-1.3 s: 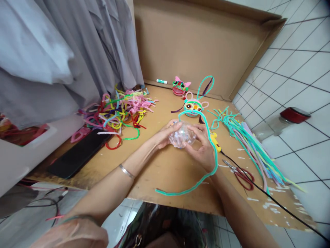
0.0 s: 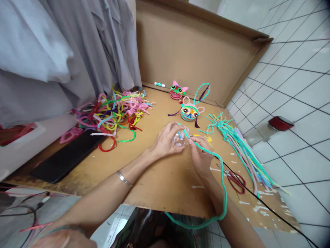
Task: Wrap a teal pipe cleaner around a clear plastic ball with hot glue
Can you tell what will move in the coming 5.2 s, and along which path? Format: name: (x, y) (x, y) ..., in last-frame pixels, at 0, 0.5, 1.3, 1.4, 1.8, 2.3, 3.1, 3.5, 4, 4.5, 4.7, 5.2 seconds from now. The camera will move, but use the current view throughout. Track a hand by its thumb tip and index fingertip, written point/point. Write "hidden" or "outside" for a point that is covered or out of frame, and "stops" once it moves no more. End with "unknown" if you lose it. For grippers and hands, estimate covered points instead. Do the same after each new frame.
long teal pipe cleaner: (225, 198) (227, 198) (227, 197) (229, 192) (227, 190) (213, 172) (213, 169) (214, 170) (214, 171) (219, 186) (220, 191) (223, 193)
left hand: (182, 147)/(184, 129) (184, 148)/(185, 130) (187, 151)/(183, 131) (188, 151)/(184, 131) (188, 150)/(184, 131) (186, 138)/(179, 127) (182, 139)/(180, 127) (182, 139)/(179, 126) (184, 142)/(178, 126) (184, 149)/(185, 130) (184, 151)/(186, 131) (186, 152)/(187, 133)
right hand: (190, 141)/(187, 141) (187, 143)/(182, 144) (188, 142)/(183, 143) (193, 140)/(188, 141) (193, 138)/(190, 136) (186, 142)/(190, 128) (184, 143)/(189, 128) (182, 145)/(187, 128) (181, 145)/(187, 129) (188, 140)/(189, 133) (188, 139)/(188, 135) (191, 142)/(185, 138)

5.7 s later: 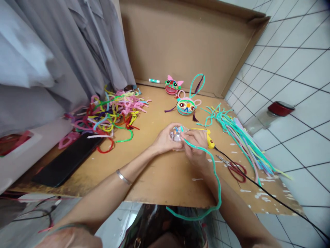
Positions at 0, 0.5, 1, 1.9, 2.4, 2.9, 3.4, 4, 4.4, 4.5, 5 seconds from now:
long teal pipe cleaner: (219, 185) (216, 183) (208, 180) (186, 174) (185, 174) (184, 175) (187, 177) (197, 173) (195, 172) (195, 172) (198, 173)
yellow hot glue gun: (208, 137) (208, 137) (208, 137) (198, 131) (201, 133) (202, 119) (196, 121) stops
left hand: (182, 146)/(182, 128) (181, 145)/(179, 127) (180, 140)/(177, 125) (182, 140)/(175, 124) (180, 141)/(174, 124) (178, 142)/(174, 124) (178, 143)/(175, 125) (179, 140)/(175, 124) stops
right hand: (183, 139)/(178, 136) (180, 141)/(176, 138) (177, 144)/(174, 141) (197, 130)/(201, 125) (200, 135)/(207, 136) (203, 126)/(208, 121) (196, 128)/(201, 124) stops

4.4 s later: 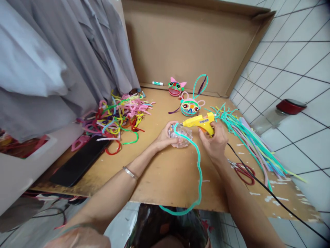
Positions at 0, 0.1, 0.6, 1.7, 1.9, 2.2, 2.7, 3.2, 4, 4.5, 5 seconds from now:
long teal pipe cleaner: (200, 174) (201, 173) (203, 175) (209, 171) (210, 170) stops

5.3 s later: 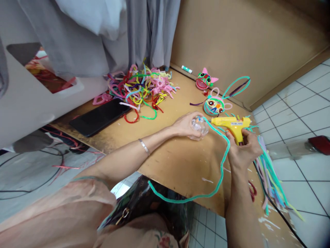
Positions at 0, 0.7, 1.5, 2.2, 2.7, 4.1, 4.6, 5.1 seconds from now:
clear plastic ball: (199, 127) (199, 127) (198, 127) (200, 132) (202, 134) (203, 136) (201, 134) (200, 134)
long teal pipe cleaner: (222, 173) (221, 173) (216, 177) (218, 179) (219, 182) (227, 184) (225, 182) (222, 183)
yellow hot glue gun: (232, 125) (232, 125) (229, 132) (244, 142) stops
left hand: (201, 136)/(203, 118) (201, 136)/(203, 118) (200, 135)/(201, 117) (204, 140)/(206, 123) (205, 143)/(208, 126) (204, 142)/(207, 126) (204, 142)/(206, 125) (206, 140)/(206, 125)
right hand: (227, 133)/(237, 131) (227, 133)/(236, 131) (224, 133)/(228, 139) (212, 135)/(213, 127) (212, 136)/(209, 131) (217, 137)/(213, 135) (215, 137)/(210, 136) (212, 138)/(207, 136)

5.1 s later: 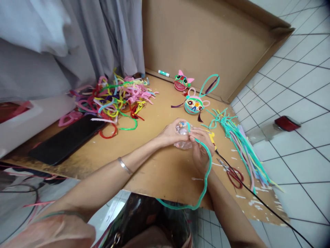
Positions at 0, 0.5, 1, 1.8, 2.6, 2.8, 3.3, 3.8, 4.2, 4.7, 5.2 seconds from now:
long teal pipe cleaner: (206, 179) (206, 180) (205, 181) (214, 183) (216, 183) (215, 182) (216, 182) (219, 182) stops
left hand: (189, 139)/(188, 125) (190, 138)/(186, 125) (191, 139)/(186, 127) (193, 139)/(187, 128) (192, 138)/(186, 128) (193, 139)/(186, 129) (192, 139)/(186, 123) (192, 139)/(187, 124) (192, 138)/(188, 127) (193, 138)/(189, 127) (187, 148)/(188, 127)

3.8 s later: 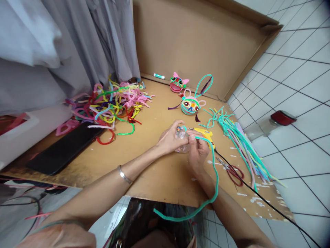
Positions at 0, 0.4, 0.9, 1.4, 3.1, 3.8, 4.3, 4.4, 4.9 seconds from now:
long teal pipe cleaner: (217, 181) (217, 181) (218, 180) (218, 179) (222, 182) (222, 182) (221, 178) (224, 178) (216, 175)
left hand: (189, 139)/(184, 125) (189, 139)/(185, 128) (190, 139)/(186, 128) (184, 148)/(185, 127) (189, 146)/(186, 128) (185, 146)/(185, 127) (184, 144)/(184, 126) (186, 146)/(184, 127) (185, 139)/(181, 122)
right hand: (192, 135)/(186, 137) (192, 135)/(186, 137) (191, 135)/(186, 135) (192, 134)/(186, 135) (197, 130)/(186, 128) (200, 132)/(189, 126) (199, 132)/(190, 127) (203, 131)/(194, 126) (191, 134)/(189, 126)

